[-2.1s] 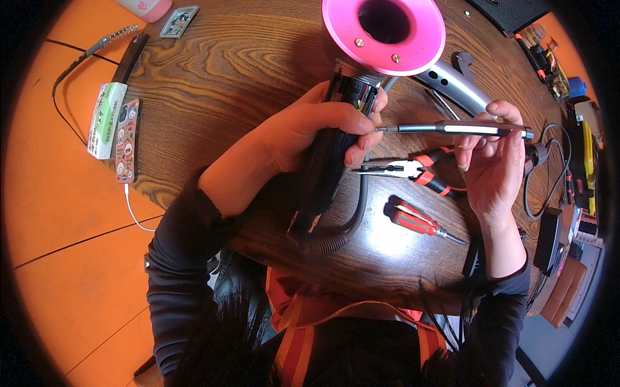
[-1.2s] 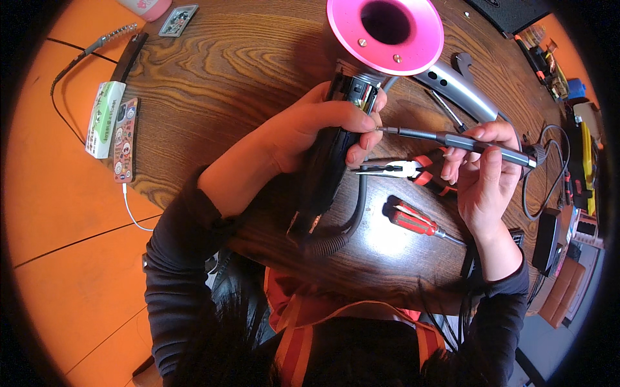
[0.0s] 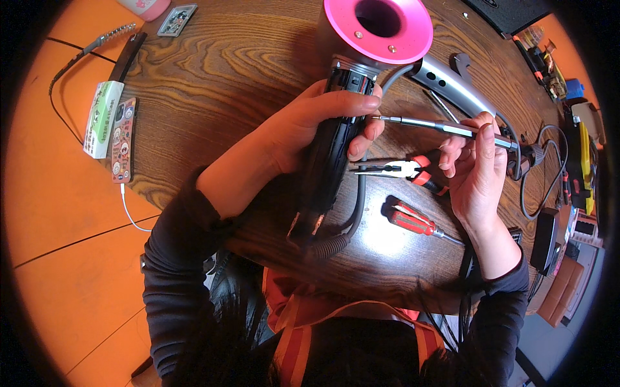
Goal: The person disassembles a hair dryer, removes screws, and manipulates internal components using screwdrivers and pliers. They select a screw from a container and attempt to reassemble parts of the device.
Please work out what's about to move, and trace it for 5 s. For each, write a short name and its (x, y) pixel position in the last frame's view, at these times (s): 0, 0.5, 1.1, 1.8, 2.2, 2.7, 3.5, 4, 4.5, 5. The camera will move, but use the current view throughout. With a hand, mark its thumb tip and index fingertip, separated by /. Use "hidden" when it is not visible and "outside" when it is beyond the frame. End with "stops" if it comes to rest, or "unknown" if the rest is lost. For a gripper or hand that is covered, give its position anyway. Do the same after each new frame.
gray and pink hair dryer: (353, 79) (355, 81) (371, 97) (374, 101) (375, 104) (375, 106) (365, 93) (361, 90) (352, 81) (350, 79)
gray precision screwdriver: (451, 129) (468, 122) (470, 137) (470, 141) (466, 147) (466, 151) (464, 128) (456, 129) (433, 124) (430, 120)
left hand: (371, 98)/(378, 101) (359, 66)/(382, 103) (357, 60)/(381, 118) (359, 65)/(379, 122) (363, 67)/(379, 126) (366, 73)/(378, 126) (367, 76)/(371, 114) (354, 63)/(371, 113) (329, 44)/(360, 104) (320, 43)/(360, 100)
right hand: (493, 123)/(466, 122) (513, 133)/(490, 124) (490, 146)/(486, 133) (475, 147)/(476, 137) (461, 155)/(470, 145) (452, 155)/(468, 138) (495, 145)/(515, 132) (499, 140)/(498, 133) (445, 148)/(463, 138) (441, 141)/(454, 133)

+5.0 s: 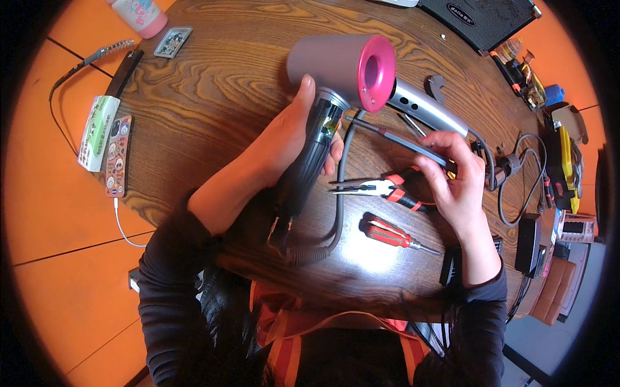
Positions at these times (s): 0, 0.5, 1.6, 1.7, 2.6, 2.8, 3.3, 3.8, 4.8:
gray and pink hair dryer: (329, 106) (328, 105) (332, 116) (331, 114) (330, 111) (333, 115) (334, 133) (316, 127) (311, 124)
gray precision screwdriver: (403, 141) (397, 142) (392, 153) (398, 155) (401, 156) (401, 156) (394, 164) (393, 165) (396, 156)
left hand: (303, 73)/(339, 125) (324, 82)/(336, 121) (344, 146)/(337, 144) (345, 144)/(338, 143) (334, 130)/(345, 131) (338, 138)/(347, 136) (341, 160)/(335, 153) (322, 148)/(321, 137) (317, 150)/(315, 139)
right hand: (413, 160)/(426, 151) (407, 161)/(413, 149) (402, 155)/(393, 148) (403, 167)/(402, 148) (414, 171)/(413, 153) (413, 172)/(412, 154) (407, 185)/(405, 166) (390, 176)/(397, 154) (395, 168)/(406, 155)

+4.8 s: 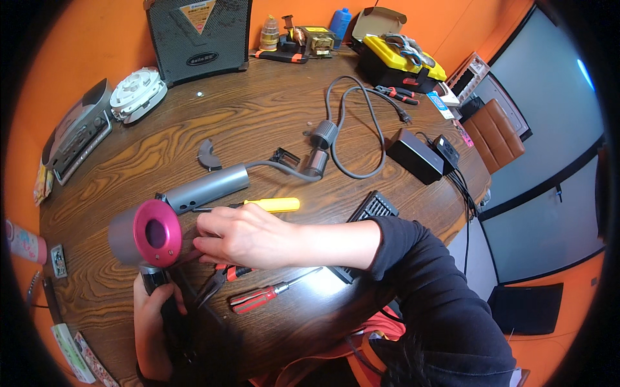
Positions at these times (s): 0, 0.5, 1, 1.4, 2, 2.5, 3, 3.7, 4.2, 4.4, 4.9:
gray precision screwdriver: (201, 252) (198, 261) (203, 255) (207, 249) (208, 248) (207, 253) (210, 253) (214, 250) (213, 251) (213, 251) (215, 256)
left hand: (169, 284)/(165, 276) (166, 282)/(164, 276) (171, 281)/(172, 273) (156, 277)/(167, 266) (166, 278)/(171, 271) (176, 279)/(178, 275) stops
right hand: (210, 258)/(205, 245) (212, 271)/(215, 258) (221, 263)/(210, 253) (220, 252)/(209, 241) (224, 251)/(208, 240) (222, 256)/(206, 244) (224, 256)/(216, 245) (227, 258)/(217, 244) (226, 259)/(216, 245) (227, 257)/(215, 244) (223, 262)/(214, 249)

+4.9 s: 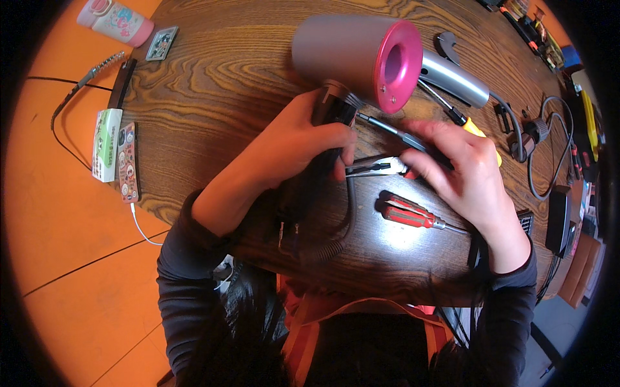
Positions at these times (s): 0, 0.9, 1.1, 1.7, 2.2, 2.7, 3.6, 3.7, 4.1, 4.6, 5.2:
gray and pink hair dryer: (337, 103) (304, 86) (315, 86) (331, 92) (327, 96) (332, 87) (326, 93) (329, 93) (332, 94) (339, 95) (331, 91)
gray precision screwdriver: (411, 141) (425, 138) (446, 174) (395, 162) (455, 139) (553, 160) (438, 32) (429, 36) (428, 41) (423, 53) (420, 62)
left hand: (357, 133)/(352, 130) (303, 95)/(335, 94) (314, 100)/(343, 98) (339, 118)/(364, 118) (338, 119)/(360, 121) (328, 61)/(366, 104) (342, 91)/(368, 115) (346, 98)/(370, 116) (353, 105)/(376, 110) (355, 109)/(373, 110) (347, 101)/(363, 111)
right hand: (413, 154)/(416, 134) (422, 154)/(421, 118) (430, 156)/(420, 122) (410, 149)/(368, 99) (466, 175)/(467, 153) (542, 161)/(552, 114) unknown

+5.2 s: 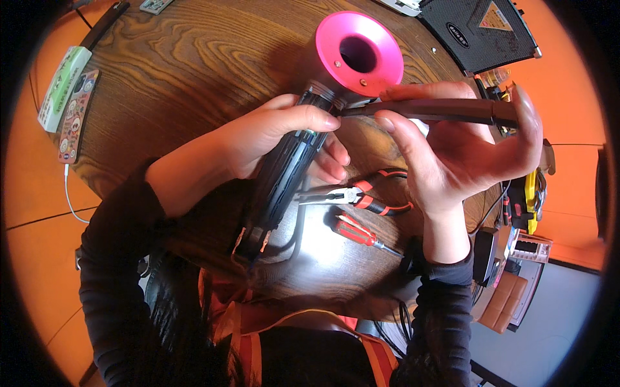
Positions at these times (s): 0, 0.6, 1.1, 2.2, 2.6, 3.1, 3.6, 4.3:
gray precision screwdriver: (436, 109) (439, 114) (422, 117) (420, 107) (450, 120) (453, 120) (436, 129) (415, 123)
left hand: (335, 116)/(340, 130) (339, 127)/(345, 140) (337, 126)/(345, 134) (333, 116)/(336, 123) (338, 133)/(343, 127) (333, 134)/(343, 125) (335, 141)/(337, 144) (345, 135)/(337, 142)
right hand: (382, 106)/(519, 63) (396, 110)/(535, 109) (389, 122)/(506, 96) (398, 118)/(501, 91) (439, 126)/(554, 135) (466, 121)/(560, 127) (422, 133)/(529, 136) (411, 134)/(496, 126)

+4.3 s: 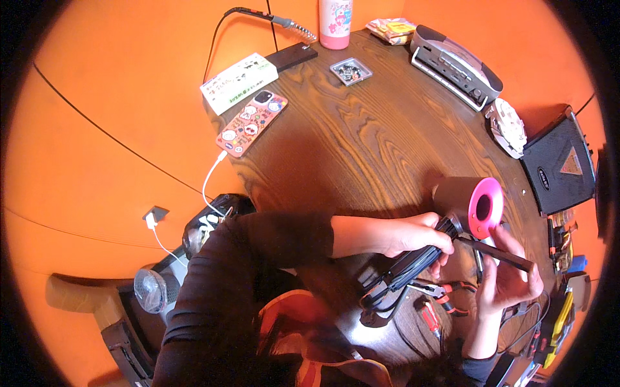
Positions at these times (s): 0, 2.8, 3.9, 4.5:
gray and pink hair dryer: (448, 227) (434, 187) stops
gray precision screwdriver: (495, 253) hidden (484, 279) (481, 281)
square metal tin of screws: (351, 71) (349, 73) (471, 243) (458, 257)
left hand: (450, 248)/(442, 251) (356, 85)/(334, 54) (461, 265)/(474, 195) (450, 264)/(460, 248)

